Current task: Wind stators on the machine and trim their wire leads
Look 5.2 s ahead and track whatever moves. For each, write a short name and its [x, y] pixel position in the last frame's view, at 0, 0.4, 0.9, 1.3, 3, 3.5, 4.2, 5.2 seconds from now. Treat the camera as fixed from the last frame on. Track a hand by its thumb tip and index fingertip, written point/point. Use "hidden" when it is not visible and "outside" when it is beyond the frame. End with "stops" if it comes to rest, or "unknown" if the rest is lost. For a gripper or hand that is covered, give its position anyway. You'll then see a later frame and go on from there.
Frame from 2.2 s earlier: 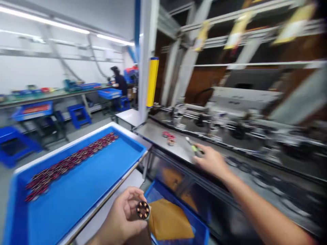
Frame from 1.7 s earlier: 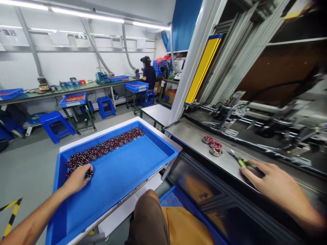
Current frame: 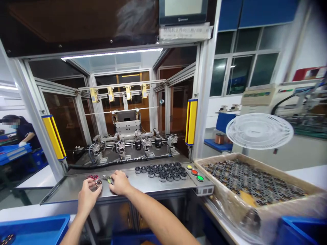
copper-wound stator: [96, 184] [79, 241] outside outside outside outside hidden outside
left hand: [102, 185]/[94, 181] outside/[75, 235] outside outside outside outside unknown
right hand: [108, 184]/[111, 179] [104, 215]/[104, 207] outside outside outside outside outside outside

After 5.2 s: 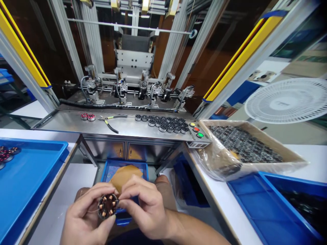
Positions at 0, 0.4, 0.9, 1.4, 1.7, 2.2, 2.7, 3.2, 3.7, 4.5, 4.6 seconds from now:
copper-wound stator: [108, 206] [108, 207] [116, 215] [118, 212] [116, 212] [117, 204] [115, 201] [118, 203] [119, 209] [116, 211] [116, 213]
left hand: [112, 206]/[111, 193] [113, 209]/[111, 195] [123, 228]/[128, 206] [127, 219]/[119, 199] [121, 216]/[113, 205] [106, 211]/[119, 193] [96, 215]/[97, 202] [112, 211]/[120, 198] [123, 218]/[109, 207] [112, 224]/[99, 208] [106, 242]/[98, 205]
right hand: [120, 206]/[118, 206] [124, 221]/[120, 215] outside/[119, 224] [135, 222]/[132, 217] [132, 219]/[127, 216] [130, 207]/[126, 211] [127, 196]/[126, 208] [131, 212]/[127, 212] [127, 196]/[130, 206] [124, 198]/[127, 206] [125, 208]/[127, 211]

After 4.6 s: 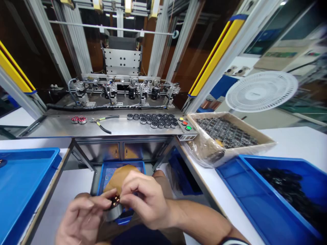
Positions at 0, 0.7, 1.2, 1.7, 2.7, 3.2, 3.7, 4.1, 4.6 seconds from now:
copper-wound stator: [113, 208] [117, 204] [117, 204] [111, 208] [111, 198] [111, 196] [105, 189] [105, 195] [118, 197]
left hand: [105, 236]/[95, 203] [115, 216]/[117, 195] [121, 242]/[112, 200] [107, 222]/[119, 204] [107, 189]/[121, 202] [112, 208]/[115, 187] [106, 203]/[99, 187] [107, 210]/[104, 195] [115, 209]/[113, 187]
right hand: [121, 201]/[123, 204] [128, 229]/[126, 191] unknown

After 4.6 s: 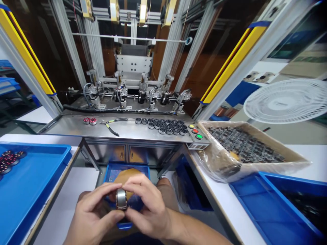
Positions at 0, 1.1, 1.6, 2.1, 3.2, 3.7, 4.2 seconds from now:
copper-wound stator: [122, 199] [121, 208] [112, 205] hidden [90, 197] [93, 192] [97, 186]
green and black wire cutters: [109, 124] [109, 124] [109, 124] [109, 124] [123, 129] [124, 160] [125, 213]
left hand: [118, 211]/[117, 189] [113, 216]/[123, 201] [108, 212]/[117, 198] unknown
right hand: [124, 210]/[123, 187] [127, 207]/[131, 209] [115, 228]/[124, 217] [105, 136]/[107, 122] [124, 129]/[119, 133] unknown

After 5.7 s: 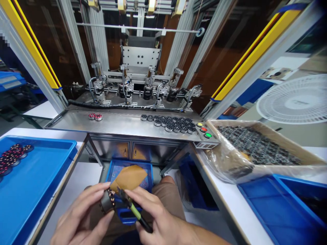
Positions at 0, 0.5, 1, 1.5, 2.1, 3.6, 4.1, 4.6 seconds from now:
copper-wound stator: [108, 201] [110, 204] [108, 203] [109, 196] [110, 198] [78, 205] [22, 239] outside
green and black wire cutters: [133, 208] [130, 214] [139, 200] [135, 221] [131, 218] hidden hidden [117, 125]
left hand: [104, 208]/[102, 195] [106, 213]/[109, 200] [105, 206]/[103, 193] [99, 205]/[105, 197] [97, 208]/[98, 221] [66, 218]/[80, 177] unknown
right hand: [139, 230]/[123, 193] [137, 233]/[120, 196] [146, 221]/[129, 188] outside/[124, 211] outside/[119, 210] unknown

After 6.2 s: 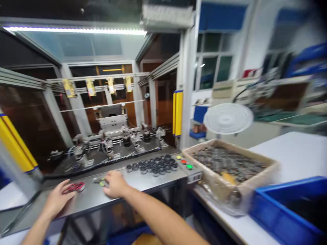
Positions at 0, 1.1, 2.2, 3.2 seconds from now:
red-wound stator: [70, 189] outside outside outside
green and black wire cutters: [102, 182] [103, 197] stops
left hand: [77, 181]/[74, 180] outside outside outside
right hand: [99, 191]/[102, 184] outside outside outside

